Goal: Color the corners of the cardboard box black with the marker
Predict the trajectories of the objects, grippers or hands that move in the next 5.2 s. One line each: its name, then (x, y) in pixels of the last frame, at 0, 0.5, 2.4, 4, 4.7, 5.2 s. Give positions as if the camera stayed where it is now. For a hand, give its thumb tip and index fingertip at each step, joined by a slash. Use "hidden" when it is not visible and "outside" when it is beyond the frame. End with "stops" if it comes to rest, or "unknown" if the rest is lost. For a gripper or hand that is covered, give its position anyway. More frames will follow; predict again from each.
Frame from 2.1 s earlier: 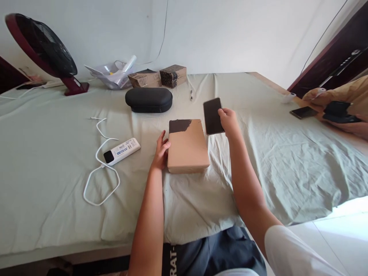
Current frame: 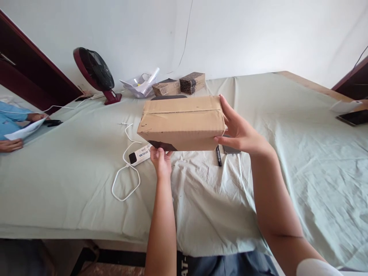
cardboard box with a blackened corner: (183, 123) (186, 123) (197, 120) (202, 131) (190, 114) (199, 123)
left hand: (161, 147)/(159, 146) (164, 147)/(161, 146) (171, 133)/(168, 123) (158, 153)/(158, 108) (150, 122)/(156, 114) (166, 153)/(140, 101)

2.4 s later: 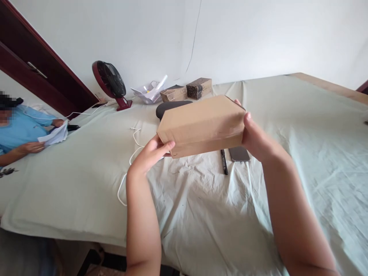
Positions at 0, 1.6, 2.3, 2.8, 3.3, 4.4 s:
cardboard box with a blackened corner: (201, 126) (206, 138) (194, 120) (203, 130) (192, 134) (191, 131)
left hand: (174, 140)/(173, 129) (160, 161)/(162, 115) (154, 129)/(161, 120) (168, 161)/(144, 109) (161, 153)/(158, 121) (146, 144)/(160, 118)

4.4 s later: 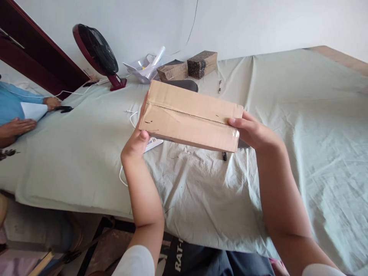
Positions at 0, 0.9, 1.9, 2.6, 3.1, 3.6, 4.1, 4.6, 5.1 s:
cardboard box with a blackened corner: (191, 117) (191, 115) (191, 115) (195, 114) stops
left hand: (141, 131)/(156, 101) (143, 128)/(156, 102) (141, 128)/(156, 101) (145, 125)/(162, 102) (139, 120)/(160, 104) stops
right hand: (225, 119)/(217, 111) (223, 119)/(216, 113) (222, 118)/(216, 112) (228, 113)/(221, 106) (233, 110)/(224, 99) stops

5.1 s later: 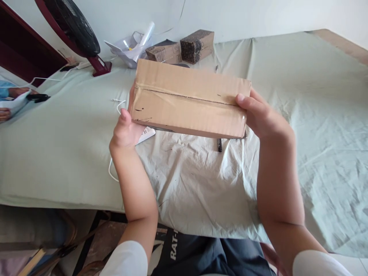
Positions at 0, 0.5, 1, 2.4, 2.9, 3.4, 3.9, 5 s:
cardboard box with a blackened corner: (191, 99) (183, 98) (181, 103) (195, 105) (200, 99) (198, 101) (200, 91) (169, 105)
left hand: (119, 105)/(139, 83) (106, 99)/(146, 92) (119, 103)/(128, 89) (149, 120)/(150, 88) (161, 146)/(149, 78) (142, 92)/(151, 76) (129, 84)/(153, 76) (143, 97)/(134, 78)
right hand: (235, 94)/(221, 85) (234, 116)/(224, 68) (247, 84)/(215, 85) (239, 107)/(230, 74) (244, 91)/(242, 60) (250, 85)/(251, 45) (266, 60)/(248, 54) (209, 106)/(205, 103)

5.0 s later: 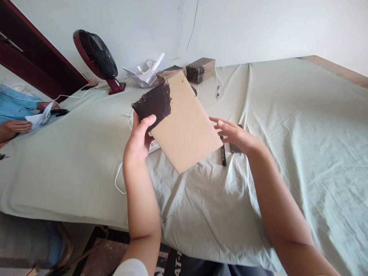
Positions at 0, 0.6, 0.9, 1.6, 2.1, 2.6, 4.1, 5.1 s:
cardboard box with a blackened corner: (178, 122) (177, 147) (178, 148) (180, 150) (178, 146) (190, 148) hidden (184, 148)
black marker: (223, 153) (218, 136) (220, 140) (234, 132) (224, 149) (242, 136) (229, 172) (237, 126)
left hand: (156, 116)/(149, 100) (169, 123)/(163, 111) (170, 126)/(159, 110) (184, 139)/(166, 110) (189, 156)/(181, 112) (181, 169)/(187, 118) unknown
right hand: (213, 123)/(209, 120) (218, 138)/(216, 142) (220, 144)/(215, 137) (216, 121)/(212, 125) (207, 143)/(207, 145) (217, 131)/(223, 139) (205, 155)/(212, 159) (221, 117)/(219, 113)

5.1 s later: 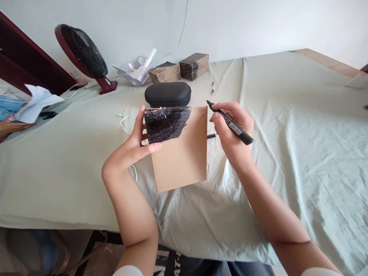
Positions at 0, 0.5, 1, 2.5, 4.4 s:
cardboard box with a blackened corner: (178, 147) (174, 145) (174, 146) (173, 147) (173, 102)
black marker: (230, 123) (227, 125) (218, 137) (208, 132) (206, 146)
black marker cap: (211, 136) (211, 136) (207, 137) (208, 122) hidden
left hand: (163, 142)/(142, 107) (161, 134)/(151, 114) (161, 134)/(153, 114) (161, 133)/(154, 115) (153, 122)/(133, 101)
right hand: (214, 114)/(212, 110) (222, 121)/(223, 117) (224, 141)/(217, 138) (211, 121)/(203, 130) (207, 121)/(216, 96)

